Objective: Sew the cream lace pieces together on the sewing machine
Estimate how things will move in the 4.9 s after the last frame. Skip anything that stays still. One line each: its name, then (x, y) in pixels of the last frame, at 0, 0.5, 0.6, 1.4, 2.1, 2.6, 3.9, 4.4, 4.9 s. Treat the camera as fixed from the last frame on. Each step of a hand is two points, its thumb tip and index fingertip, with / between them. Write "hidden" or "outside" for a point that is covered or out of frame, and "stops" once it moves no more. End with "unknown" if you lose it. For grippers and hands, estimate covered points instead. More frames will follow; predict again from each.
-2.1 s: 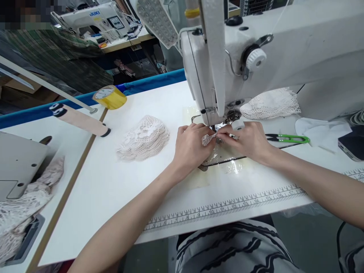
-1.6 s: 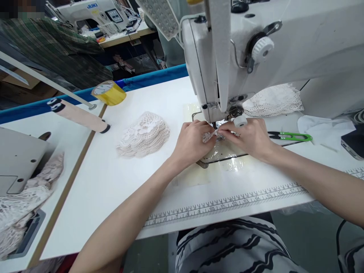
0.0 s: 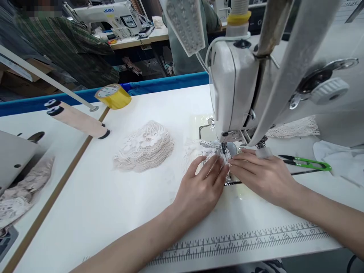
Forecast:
cream lace piece: (209, 154) (210, 151) (210, 150) (211, 150) (208, 145) (199, 141) (148, 138) (144, 144) (138, 143)
left hand: (221, 178)/(228, 168) (223, 175)/(230, 166) (223, 174)/(230, 165) (227, 178)/(230, 169) (225, 169)/(227, 159) (209, 158)/(211, 158) (129, 129)/(135, 131) (152, 154)/(161, 139) (208, 192)/(218, 184)
right hand: (241, 166)/(233, 171) (242, 164)/(234, 169) (242, 163)/(234, 167) (246, 162)/(231, 163) (243, 157)/(230, 155) (240, 164)/(226, 157) (156, 127)/(161, 131) (179, 157)/(173, 154) (269, 129)/(266, 129)

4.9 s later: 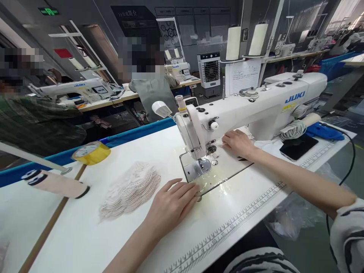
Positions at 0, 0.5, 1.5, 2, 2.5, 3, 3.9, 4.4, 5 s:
cream lace piece: (242, 133) (210, 171) (199, 206) (204, 206) (203, 208) (206, 208) (213, 206) (215, 186) (212, 184)
left hand: (195, 196)/(201, 190) (206, 198)/(204, 172) (201, 185)/(197, 187) (194, 189)/(196, 195) (194, 188)/(195, 195) (198, 193)/(198, 187) (204, 190)/(205, 191) (210, 187)/(209, 177) (209, 184)/(207, 174)
right hand: (226, 143)/(225, 144) (217, 172)/(216, 176) (201, 191)/(203, 188) (206, 189)/(206, 189) (208, 188)/(200, 188) (209, 189)/(204, 195) (208, 181)/(213, 184) (213, 166)/(209, 168) (217, 169)/(208, 166)

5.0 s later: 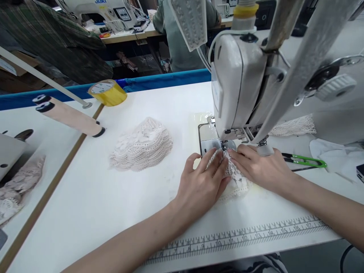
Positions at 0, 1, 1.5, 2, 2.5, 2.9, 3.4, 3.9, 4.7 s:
cream lace piece: (232, 174) (234, 164) (225, 160) (229, 154) (228, 160) (225, 160) (224, 155) (223, 152) (216, 140)
left hand: (228, 175)/(228, 161) (228, 170)/(228, 158) (219, 178)/(221, 182) (227, 161)/(216, 170) (225, 178)/(232, 175) (224, 180)/(233, 170) (221, 164)/(228, 156) (225, 177)/(231, 168) (224, 167)/(228, 158)
right hand: (243, 159)/(231, 149) (241, 157)/(234, 152) (244, 167)/(243, 172) (244, 150)/(244, 159) (243, 170)/(241, 176) (244, 168)/(238, 174) (240, 155)/(232, 157) (241, 161)/(233, 161) (234, 158)/(229, 148)

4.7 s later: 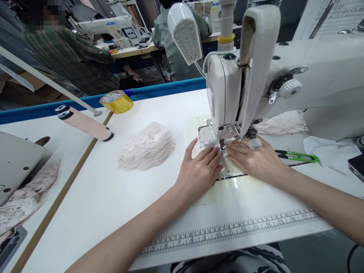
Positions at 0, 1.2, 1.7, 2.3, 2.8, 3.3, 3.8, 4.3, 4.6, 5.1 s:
cream lace piece: (214, 140) (224, 166) (229, 167) (232, 166) (230, 164) (227, 158) (227, 159) (225, 157) (225, 156) (224, 151)
left hand: (222, 164)/(226, 155) (215, 160)/(217, 157) (224, 168)/(228, 157) (227, 168)/(227, 157) (231, 182)/(229, 166) (223, 173)/(227, 160) (220, 173)/(226, 162) (220, 169)/(227, 159) stops
right hand: (231, 156)/(226, 146) (242, 155)/(229, 155) (244, 156)/(229, 148) (240, 156)/(229, 146) (239, 159)/(229, 159) (237, 164)/(230, 165) (238, 165)/(231, 168) (238, 161)/(230, 163) (237, 160)/(229, 161) (236, 162)/(227, 161)

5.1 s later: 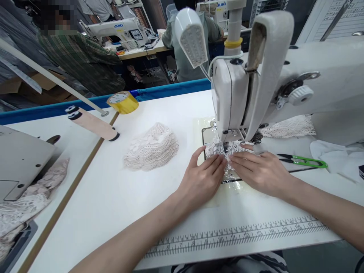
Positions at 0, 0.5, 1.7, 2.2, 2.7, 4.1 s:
cream lace piece: (227, 153) (226, 149) (214, 154) (224, 191) (219, 192) (220, 189)
left hand: (223, 170)/(230, 162) (225, 173)/(227, 163) (232, 182)/(234, 169) (220, 164)/(218, 169) (232, 176)/(230, 183) (228, 170)/(221, 168)
right hand: (239, 165)/(230, 164) (237, 163)/(232, 163) (244, 152)/(239, 150) (233, 179)/(230, 170) (236, 171)/(240, 174) (235, 176)/(237, 179)

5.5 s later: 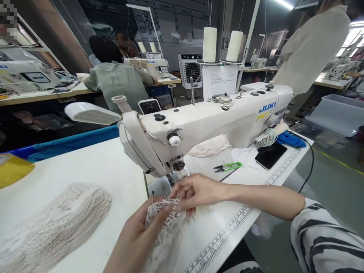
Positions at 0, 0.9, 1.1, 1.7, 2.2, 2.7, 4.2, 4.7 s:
cream lace piece: (164, 231) (159, 238) (161, 235) (161, 235) (163, 240) (168, 250) (163, 195) (162, 194)
left hand: (174, 203)/(172, 204) (166, 219)/(161, 240) (163, 222)/(156, 247) (155, 229)/(152, 251) (166, 231)/(173, 216) (175, 217)/(175, 213) (174, 208)/(176, 193) (176, 206)/(175, 190)
right hand: (174, 224)/(171, 205) (176, 208)/(172, 207) (177, 208)/(172, 211) (180, 209)/(169, 215) (186, 227)/(177, 242) (180, 204)/(180, 211) (186, 190)/(178, 188) (185, 190)/(180, 190)

